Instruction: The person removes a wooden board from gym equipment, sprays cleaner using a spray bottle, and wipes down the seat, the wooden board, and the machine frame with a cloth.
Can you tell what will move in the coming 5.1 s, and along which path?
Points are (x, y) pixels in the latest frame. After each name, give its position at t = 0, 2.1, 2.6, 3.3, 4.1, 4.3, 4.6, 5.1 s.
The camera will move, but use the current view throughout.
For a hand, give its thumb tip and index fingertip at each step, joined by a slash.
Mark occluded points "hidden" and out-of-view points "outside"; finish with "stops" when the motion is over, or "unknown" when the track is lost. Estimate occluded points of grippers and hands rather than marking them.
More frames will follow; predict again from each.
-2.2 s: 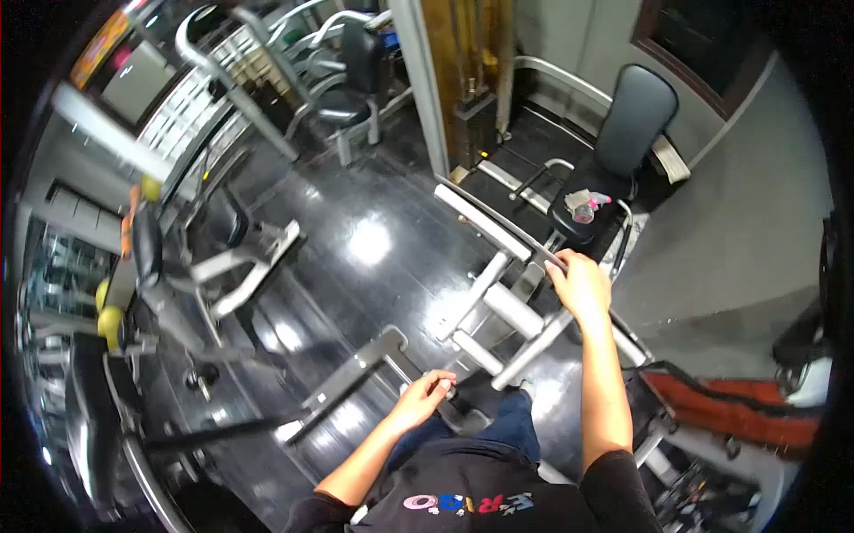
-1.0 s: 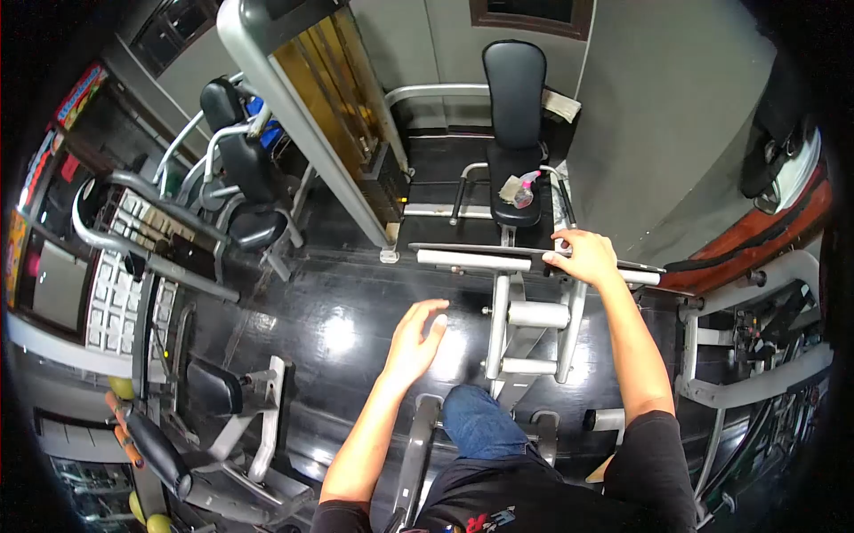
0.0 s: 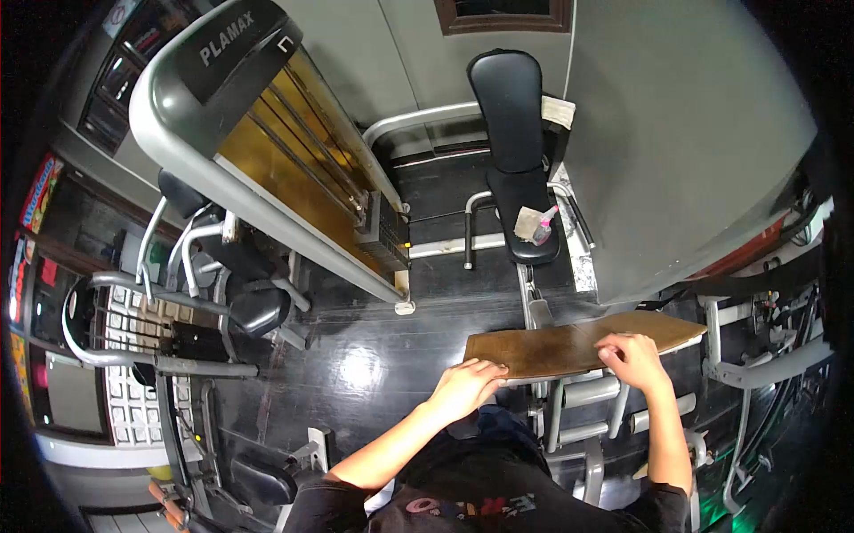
clear spray bottle with pink nozzle: (543, 228) (543, 228) (543, 228) (553, 234) (524, 213) (527, 203) (524, 185) (511, 106)
off-white cleaning cloth: (527, 223) (527, 223) (527, 223) (532, 226) (515, 203) (520, 189) (507, 186) (479, 174)
left hand: (500, 383)/(503, 371) (408, 230)/(408, 236) (442, 211)/(440, 215) (531, 218)/(533, 212) (512, 190)/(512, 200) (513, 176)/(519, 188) (502, 180)/(503, 188) (474, 165)/(476, 174)
right hand: (601, 355)/(604, 348) (518, 254)/(529, 263) (521, 231)/(544, 239) (551, 225)/(560, 225) (522, 200)/(526, 199) (523, 190)/(526, 189) (521, 170)/(523, 175) (505, 96)/(508, 99)

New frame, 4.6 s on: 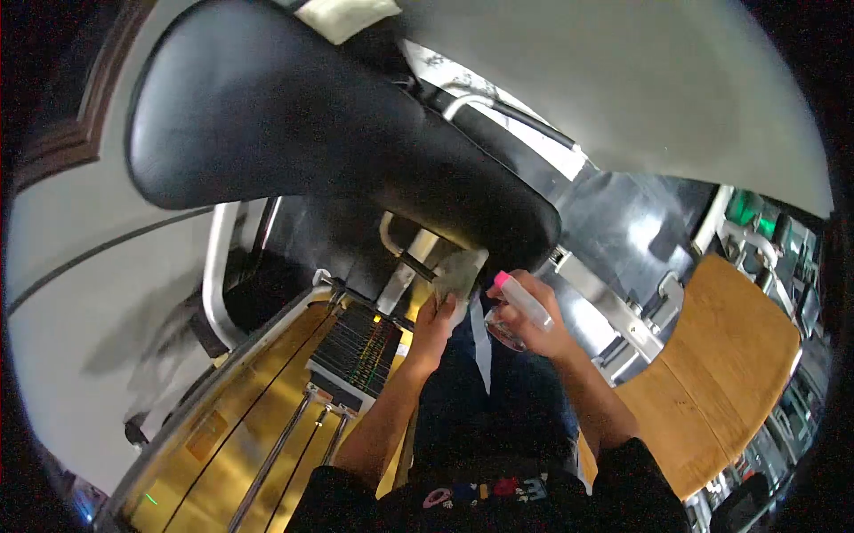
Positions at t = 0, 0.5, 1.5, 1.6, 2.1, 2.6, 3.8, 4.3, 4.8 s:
clear spray bottle with pink nozzle: (518, 312) (292, 236) (305, 323) (313, 341) (368, 343) (378, 323) (267, 384) (292, 376) (280, 361)
off-white cleaning cloth: (458, 278) (399, 311) (320, 308) (319, 296) (351, 291) (391, 285) (238, 181) (119, 173) (194, 156)
left hand: (450, 295)/(455, 286) (384, 317)/(395, 308) (327, 323)/(321, 305) (346, 336)/(336, 300) (403, 327)/(399, 295) (371, 326)/(375, 299) (251, 388)/(288, 366) (294, 383)/(311, 365) (286, 362)/(286, 344)
right hand: (498, 314)/(497, 295) (268, 241)/(283, 224) (298, 333)/(289, 306) (309, 352)/(300, 318) (347, 376)/(320, 329) (391, 315)/(374, 272) (265, 130)/(268, 130) (174, 183)/(137, 162) (223, 137)/(231, 123)

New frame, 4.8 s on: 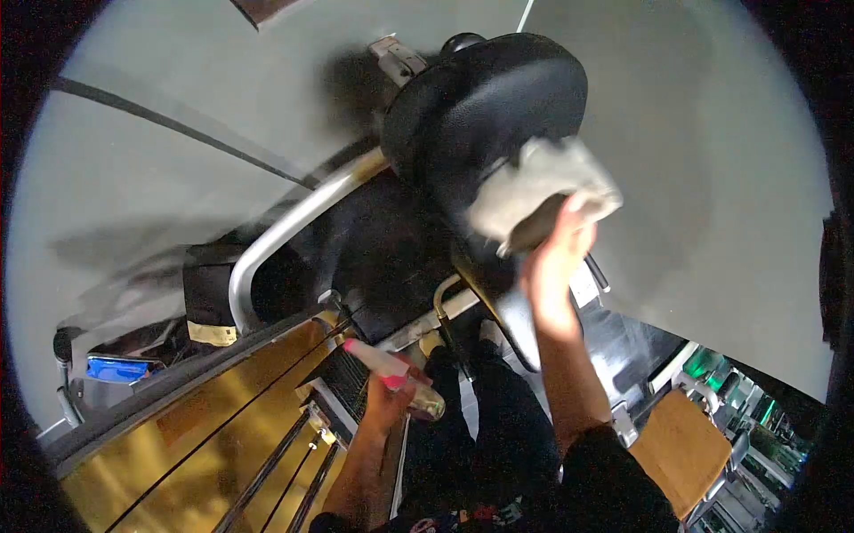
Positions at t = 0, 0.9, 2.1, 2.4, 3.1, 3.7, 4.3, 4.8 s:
clear spray bottle with pink nozzle: (403, 382) (386, 354) (403, 267) (397, 316) (403, 389) (412, 394) (403, 382) (479, 385)
off-white cleaning cloth: (540, 191) (585, 166) (525, 48) (520, 47) (430, 191) (415, 176) (412, 176) (429, 71)
left hand: (413, 386)/(408, 368) (383, 330)/(394, 309) (418, 221)/(423, 229) (413, 284)/(418, 270) (415, 373)/(415, 360) (425, 383)/(424, 370) (417, 372)/(416, 357) (509, 378)/(497, 364)
right hand: (562, 199)/(552, 185) (610, 167)/(592, 158) (511, 68)/(514, 38) (508, 66)/(510, 34) (432, 207)/(415, 201) (433, 198)/(397, 184) (425, 173)/(396, 171) (466, 81)/(422, 56)

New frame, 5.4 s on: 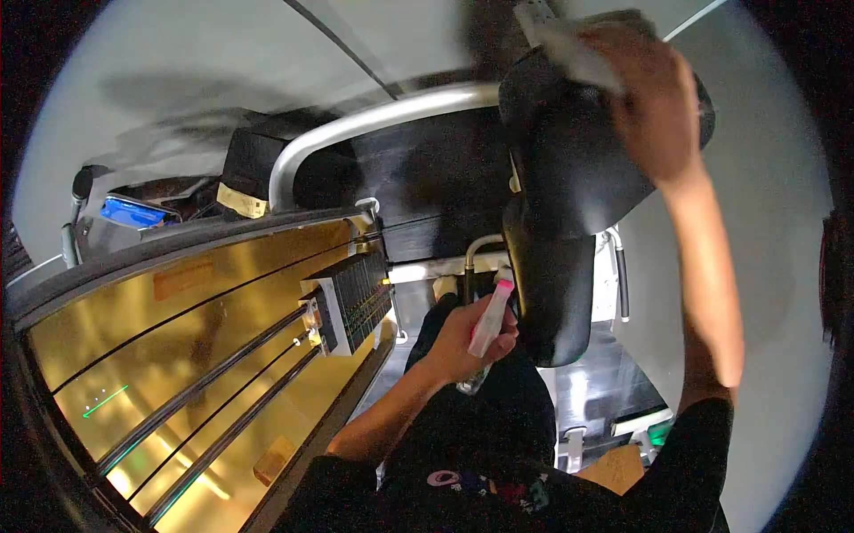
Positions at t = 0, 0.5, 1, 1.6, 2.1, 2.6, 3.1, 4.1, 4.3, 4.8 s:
clear spray bottle with pink nozzle: (483, 336) (475, 331) (485, 337) (487, 333) (490, 310) (475, 326) (496, 333) (629, 249) (629, 250) (594, 148)
off-white cleaning cloth: (591, 49) (589, 56) (565, 72) (631, 103) (593, 202) (597, 170) (587, 182) (604, 283) (607, 282) (662, 168)
left hand: (515, 341)/(508, 325) (509, 336)/(500, 315) (516, 347)/(508, 326) (517, 345)/(509, 322) (523, 330)/(513, 303) (509, 327)/(497, 308) (536, 321)/(521, 298) (679, 208)/(649, 214) (677, 214)/(646, 212) (627, 77)/(605, 92)
right hand: (634, 85)/(601, 35) (628, 93)/(593, 41) (615, 102)/(575, 52) (658, 151)/(642, 103) (602, 227)/(607, 208) (620, 184)/(619, 165) (605, 199)/(607, 181) (621, 283)/(611, 270) (621, 284)/(608, 271) (660, 181)/(663, 163)

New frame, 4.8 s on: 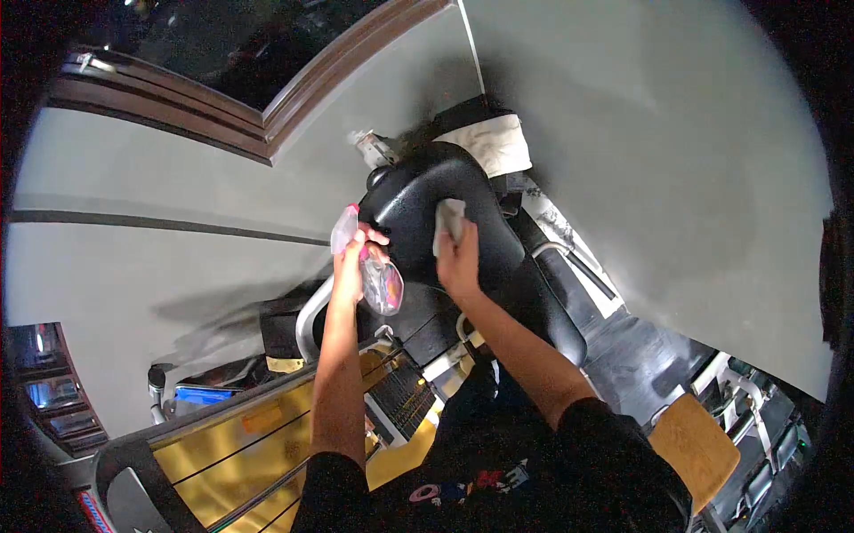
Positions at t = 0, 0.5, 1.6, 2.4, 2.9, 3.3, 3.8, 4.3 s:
off-white cleaning cloth: (450, 223) (414, 206) (491, 146) (430, 159) (495, 170) (447, 144) (466, 220) (490, 247)
left hand: (356, 232)/(370, 233) (359, 236)/(365, 212) stops
right hand: (449, 234)/(452, 217) (428, 220)/(410, 199) (489, 159)/(491, 135) (444, 182)/(429, 154) (490, 183)/(491, 167) (451, 175)/(447, 148) (457, 237)/(455, 210) (489, 255)/(490, 239)

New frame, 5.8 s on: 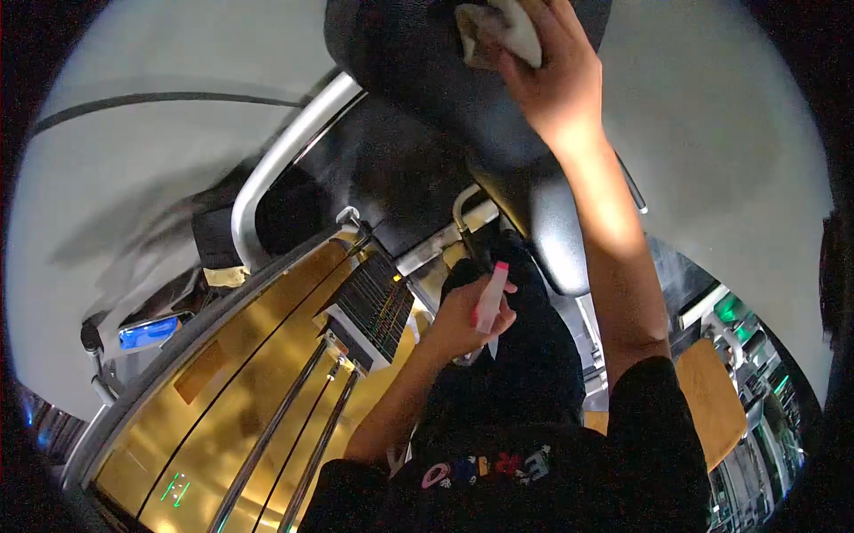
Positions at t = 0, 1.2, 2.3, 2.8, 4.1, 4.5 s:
clear spray bottle with pink nozzle: (482, 314) (474, 264) (464, 275) (456, 277) (483, 306) (480, 307)
off-white cleaning cloth: (498, 32) (527, 97) (468, 90) (508, 124) (500, 155) (453, 50)
left hand: (509, 316)/(507, 288) (508, 256)/(497, 243) (482, 258)/(474, 252) (472, 260)/(465, 255) (509, 306)/(499, 292) (508, 305)/(497, 292)
right hand: (500, 47)/outside (545, 103)/(540, 60) (467, 116)/(489, 86) (506, 134)/(520, 110) (497, 165)/(508, 137) (466, 67)/(462, 15)

